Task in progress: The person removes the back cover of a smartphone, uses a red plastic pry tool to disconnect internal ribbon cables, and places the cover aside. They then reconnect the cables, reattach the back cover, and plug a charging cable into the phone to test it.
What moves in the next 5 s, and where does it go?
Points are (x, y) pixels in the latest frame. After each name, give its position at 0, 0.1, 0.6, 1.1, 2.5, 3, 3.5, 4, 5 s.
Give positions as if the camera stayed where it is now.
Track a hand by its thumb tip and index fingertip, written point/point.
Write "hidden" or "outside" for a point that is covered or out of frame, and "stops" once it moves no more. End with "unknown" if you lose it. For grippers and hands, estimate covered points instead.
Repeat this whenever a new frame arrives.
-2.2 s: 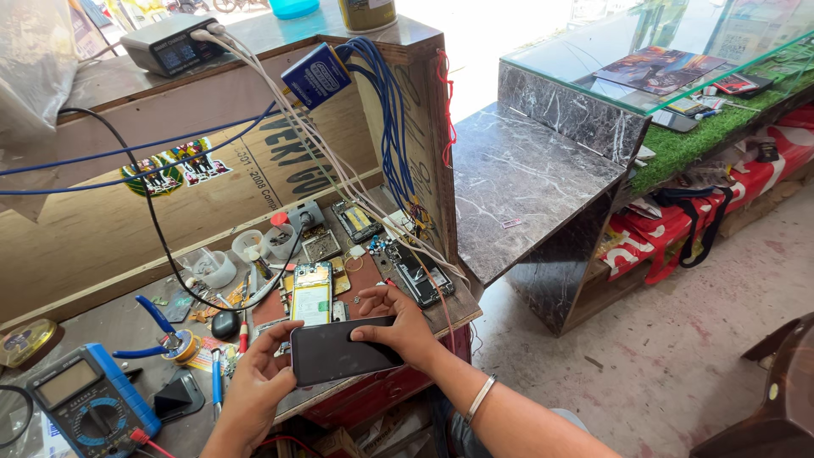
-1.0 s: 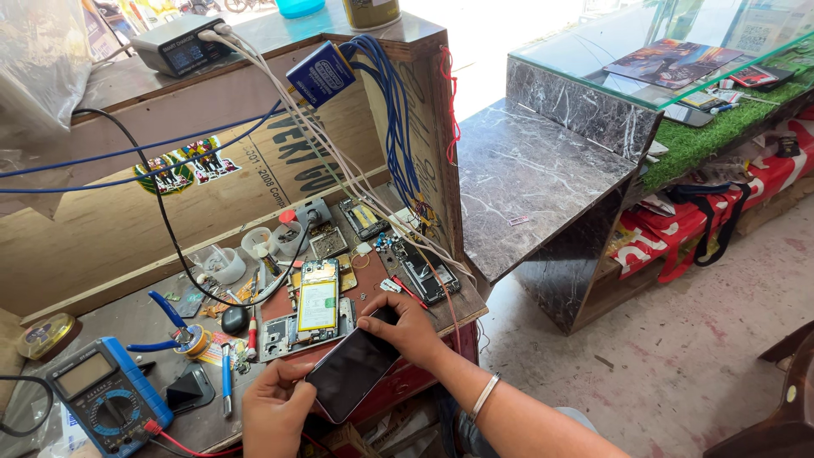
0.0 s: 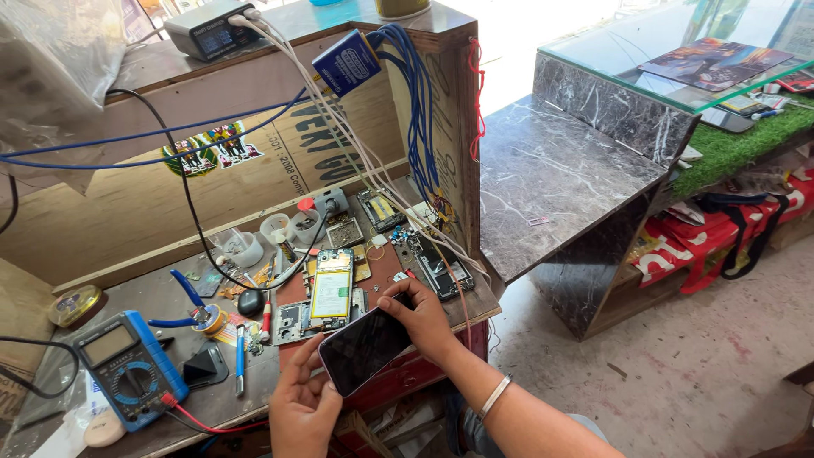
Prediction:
black smartphone: (365, 349) (365, 350) (366, 349) (372, 323) (368, 328) (361, 336) (354, 337) (367, 343) (350, 313)
lilac phone back cover: hidden hidden hidden hidden hidden hidden hidden (384, 336) (352, 309)
left hand: (335, 378)/(318, 337) (336, 383)/(317, 339) (339, 391)/(320, 345) (350, 367)/(326, 330) (323, 327)/(317, 314) (313, 334)/(285, 315) (301, 367)/(284, 352) (382, 382)/(334, 319) (377, 332)/(336, 292)
right hand: (382, 302)/(387, 299) (381, 303)/(386, 300) (380, 303)/(387, 300) (395, 285)/(396, 285) (375, 339)/(371, 298) (370, 348)/(363, 309) (376, 320)/(375, 280) (352, 317)/(354, 287) (381, 358)/(367, 318)

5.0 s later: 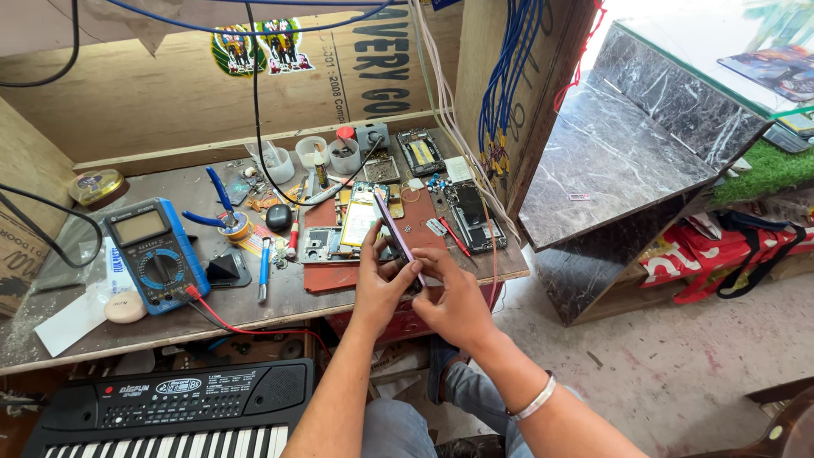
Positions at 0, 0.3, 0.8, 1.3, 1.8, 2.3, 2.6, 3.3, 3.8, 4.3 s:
black smartphone: (396, 242) (394, 242) (414, 255) (411, 265) (404, 256) (412, 262) (395, 252) (395, 281) (398, 303) (398, 316)
lilac phone back cover: (398, 238) (396, 238) (421, 255) (430, 275) (424, 263) (431, 266) (401, 252) (397, 278) (399, 300) (399, 313)
left hand: (418, 265)/(380, 220) (415, 266)/(377, 221) (434, 290)/(394, 227) (437, 294)/(398, 233) (431, 296)/(399, 234) (433, 301)/(407, 238) (399, 274)/(386, 227) (336, 253)/(385, 221) (348, 270)/(372, 243) (350, 279)/(371, 261)
right hand: (420, 290)/(415, 249) (419, 289)/(416, 253) (412, 215)/(403, 195) (408, 216)/(405, 199) (418, 214)/(417, 212) (421, 208)/(417, 207) (415, 197)/(415, 195) (424, 305)/(429, 282) (419, 330)/(427, 311) (415, 346)/(433, 332)

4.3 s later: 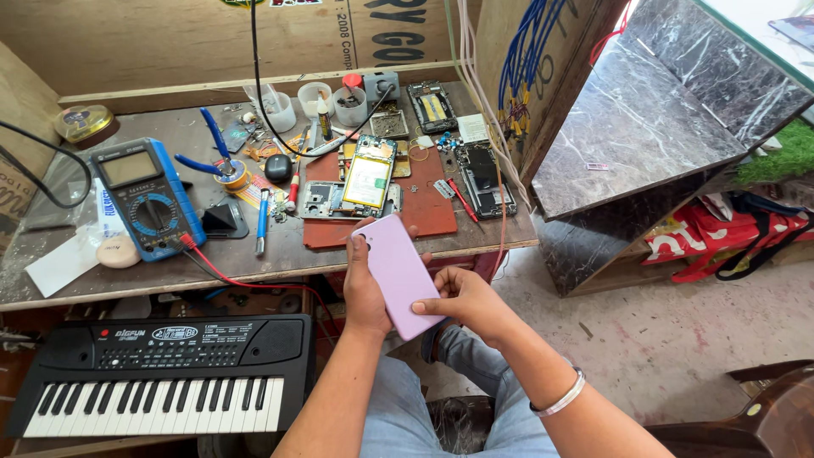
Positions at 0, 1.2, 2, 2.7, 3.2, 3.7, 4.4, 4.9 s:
black smartphone: (401, 279) (370, 239) (370, 250) (372, 255) stops
lilac phone back cover: (402, 276) (323, 246) (329, 259) stops
thin red screwdriver: (463, 201) (463, 201) (436, 187) (322, 219) (316, 237) (322, 254) (332, 253) (318, 231)
left hand: (352, 238)/(376, 220) (314, 204)/(323, 193) (297, 217)/(323, 206) (316, 211)/(328, 201) (307, 211)/(327, 200) (310, 209)/(331, 196) (316, 207)/(333, 201) (319, 207)/(334, 198)
right hand: (416, 310)/(435, 296) (447, 205)/(452, 192) (455, 198)/(463, 170) (352, 231)/(357, 213) (356, 241)/(361, 224) (361, 241)/(363, 233) (364, 244)/(366, 235) (352, 230)/(345, 213)

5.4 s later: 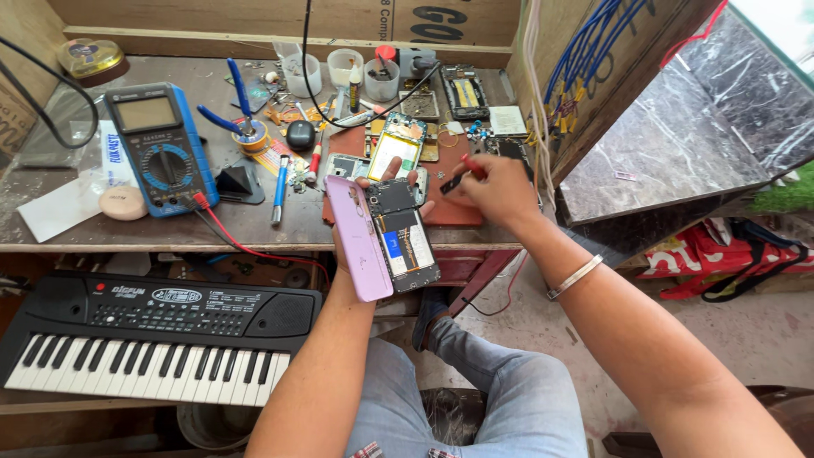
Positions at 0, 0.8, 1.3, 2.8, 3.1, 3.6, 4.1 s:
thin red screwdriver: (473, 167) (399, 200) (390, 208) (392, 208) (393, 210) (402, 198) (380, 249)
left hand: (339, 187)/(361, 183) (350, 185)/(368, 181) (356, 191)/(369, 186) (359, 190)/(370, 189) (358, 189)/(370, 189) (355, 189)/(370, 192) (350, 185)/(368, 192)
right hand: (465, 177)/(459, 168) (392, 218)/(389, 210) (389, 220)/(384, 214) (388, 218)/(386, 215) (388, 222)/(393, 214) (393, 223)/(392, 216) (371, 273)/(387, 257)

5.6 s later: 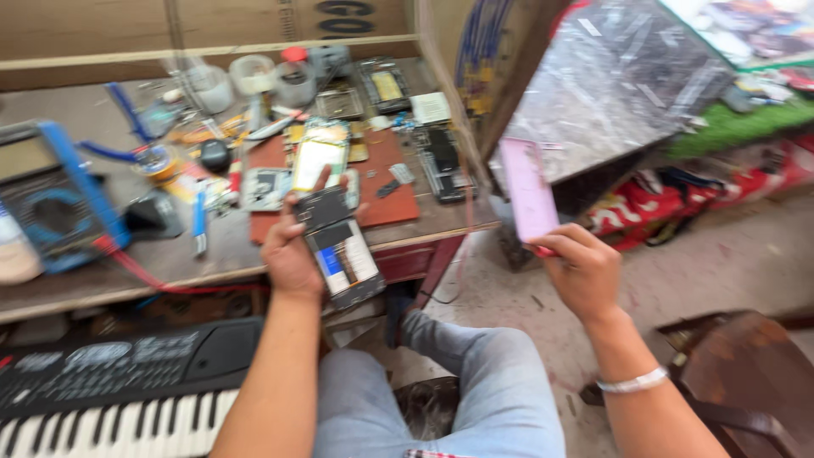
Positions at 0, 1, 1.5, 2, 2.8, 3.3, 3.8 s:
black smartphone: (338, 247) (343, 245) (339, 246) (339, 244) (343, 240) (386, 230) (384, 221)
lilac phone back cover: (529, 191) (524, 164) stops
thin red screwdriver: (544, 251) (505, 198) (391, 182) (534, 155) (401, 248) (433, 215) (427, 207)
small black connector bracket: (387, 190) (387, 190) (383, 189) (522, 159) (530, 166) stops
left hand: (297, 231)/(295, 201) (297, 216)/(295, 203) (289, 207)/(295, 202) (282, 202)/(293, 202) (279, 229)/(281, 197) (374, 257)/(330, 212) (359, 256)/(333, 206)
right hand: (539, 246)/(533, 238) (491, 198)/(489, 186) (389, 189)/(388, 177) (518, 167)/(529, 158) (369, 283)/(384, 233) (430, 244)/(428, 205) (424, 232)/(411, 186)

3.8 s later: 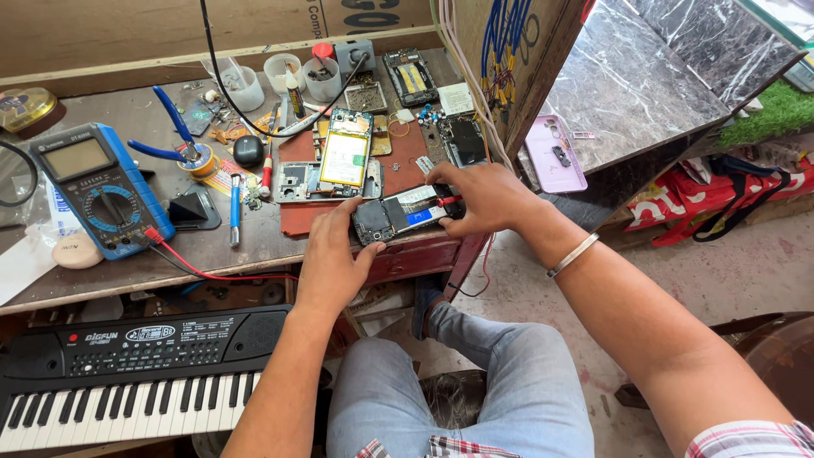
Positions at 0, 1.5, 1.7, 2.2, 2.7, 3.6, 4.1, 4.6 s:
black smartphone: (406, 214) (389, 217) (388, 218) (382, 221) (377, 222) (382, 219) stops
thin red screwdriver: (449, 200) (397, 171) (397, 172) (392, 177) (371, 180) (379, 175) (378, 174) (391, 160)
right hand: (446, 224)/(433, 179) (396, 179)/(406, 138) (396, 179)/(407, 139) (389, 184)/(396, 146) (370, 197)/(363, 166) (370, 182)/(374, 148) (381, 186)/(376, 143) (389, 185)/(394, 128)

